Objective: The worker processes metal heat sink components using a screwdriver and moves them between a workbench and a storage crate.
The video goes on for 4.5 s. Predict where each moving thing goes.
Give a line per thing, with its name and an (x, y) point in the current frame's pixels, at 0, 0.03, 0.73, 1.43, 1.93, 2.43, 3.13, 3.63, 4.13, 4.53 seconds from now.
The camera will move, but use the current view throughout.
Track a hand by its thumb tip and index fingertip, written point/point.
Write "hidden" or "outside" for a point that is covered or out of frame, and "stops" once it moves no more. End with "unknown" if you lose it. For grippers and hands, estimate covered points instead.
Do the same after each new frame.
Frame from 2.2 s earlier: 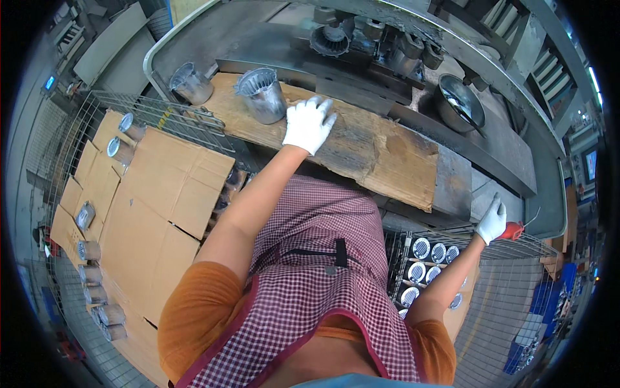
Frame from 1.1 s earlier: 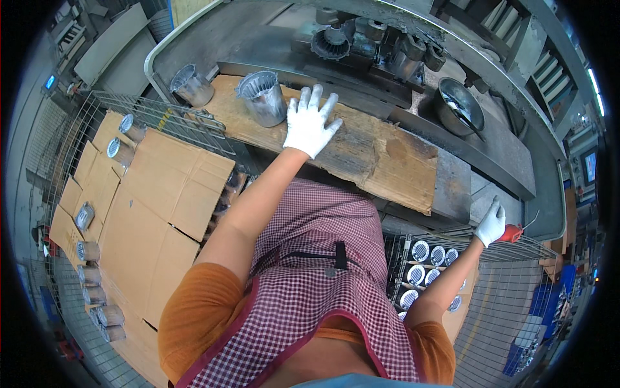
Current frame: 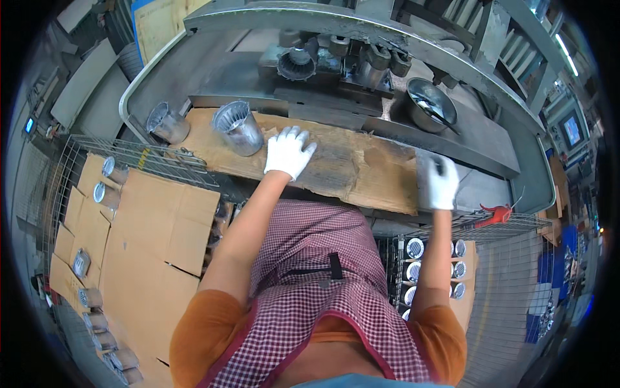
cylindrical metal heat sink: (238, 128) (238, 128) (238, 128) (238, 128) (238, 128) (238, 128) (242, 132) (261, 53) (264, 59) (267, 58)
cylindrical metal heat sink: (297, 61) (297, 61) (297, 61) (297, 61) (264, 56) (343, 52) (342, 60) stops
cylindrical metal heat sink: (370, 68) (370, 68) (370, 68) (369, 83) (337, 148) stops
left hand: (314, 146)/(306, 133) (313, 146)/(305, 133) (313, 146)/(306, 133) (314, 115)/(304, 106) (283, 55)/(274, 63) (347, 66)/(340, 55) (255, 106)/(239, 111) (262, 43)/(259, 46) (288, 65)/(271, 65) (322, 130)/(297, 99)
right hand: (436, 164)/(440, 161) (424, 159)/(427, 157) (364, 155)/(364, 161) (360, 77)/(373, 80) (339, 140)/(354, 125) (340, 83)/(351, 83) (356, 88)/(365, 88) (475, 178)/(478, 180) (474, 184)/(478, 186) (493, 203)/(504, 210)

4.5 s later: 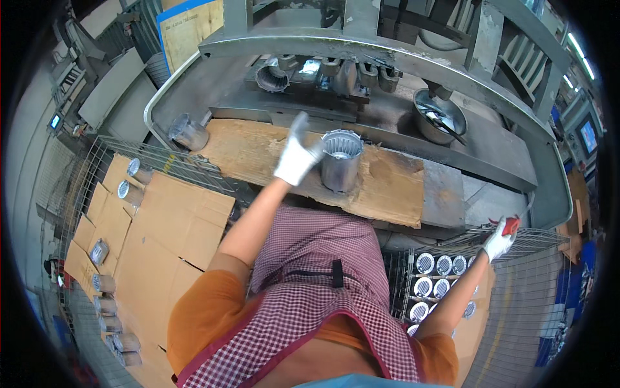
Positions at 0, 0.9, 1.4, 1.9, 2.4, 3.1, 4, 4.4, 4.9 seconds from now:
cylindrical metal heat sink: (340, 160) (372, 174) (372, 174) (367, 176) (331, 159) stops
red air blow gun: (510, 226) (395, 217) (399, 215) (386, 217) (524, 215) (509, 231) stops
long dark metal tongs: (448, 130) (448, 130) (448, 130) (448, 130) (448, 130) (448, 130) (447, 127) (368, 65) (427, 64)
left hand: (327, 142)/(304, 113) (376, 193)/(380, 164) (377, 194)/(380, 164) (369, 198)/(367, 167) (321, 155)/(302, 129) (285, 139)/(273, 127) (287, 144)/(280, 141) (288, 144)/(282, 141) (284, 141)/(277, 133)
right hand: (505, 216)/(517, 224) (381, 225)/(393, 215) (386, 222)/(404, 220) (373, 226)/(392, 224) (511, 205)/(521, 210) (485, 198)/(487, 203) (443, 132)/(457, 127) (375, 75)/(379, 67) (439, 78)/(445, 78)

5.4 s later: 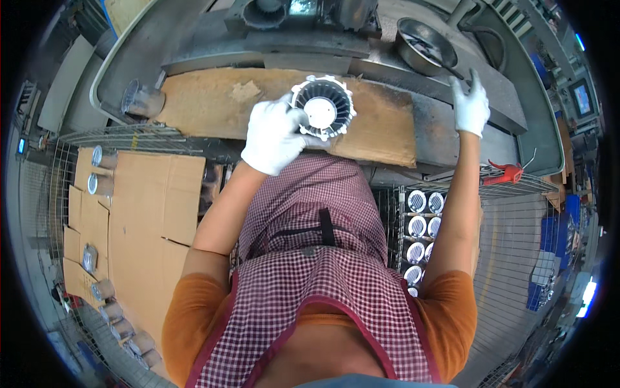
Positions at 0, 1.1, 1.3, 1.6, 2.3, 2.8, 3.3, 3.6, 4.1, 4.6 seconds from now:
cylindrical metal heat sink: (142, 100) (142, 100) (142, 100) (142, 100) (142, 100) (142, 100) (176, 84) (218, 97) (224, 91) (224, 91)
cylindrical metal heat sink: (322, 110) (456, 239) (474, 262) (459, 273) hidden hidden hidden hidden hidden hidden
left hand: (321, 141)/(304, 123) (332, 129)/(329, 104) (327, 124)/(325, 103) (320, 119)/(320, 103) (336, 129)/(328, 109) (214, 60)/(193, 54) (181, 81)/(178, 77) (209, 108)/(209, 91) (105, 156)/(95, 167) (100, 162)/(96, 169)
right hand: (451, 78)/(471, 71) (464, 242)/(467, 242) (472, 258)/(486, 266) (460, 265)/(468, 276) (491, 223)/(502, 225) (480, 143)/(480, 143) (487, 139)/(486, 137) (488, 138)/(493, 136) (475, 162)/(491, 158) (483, 167)/(496, 166)

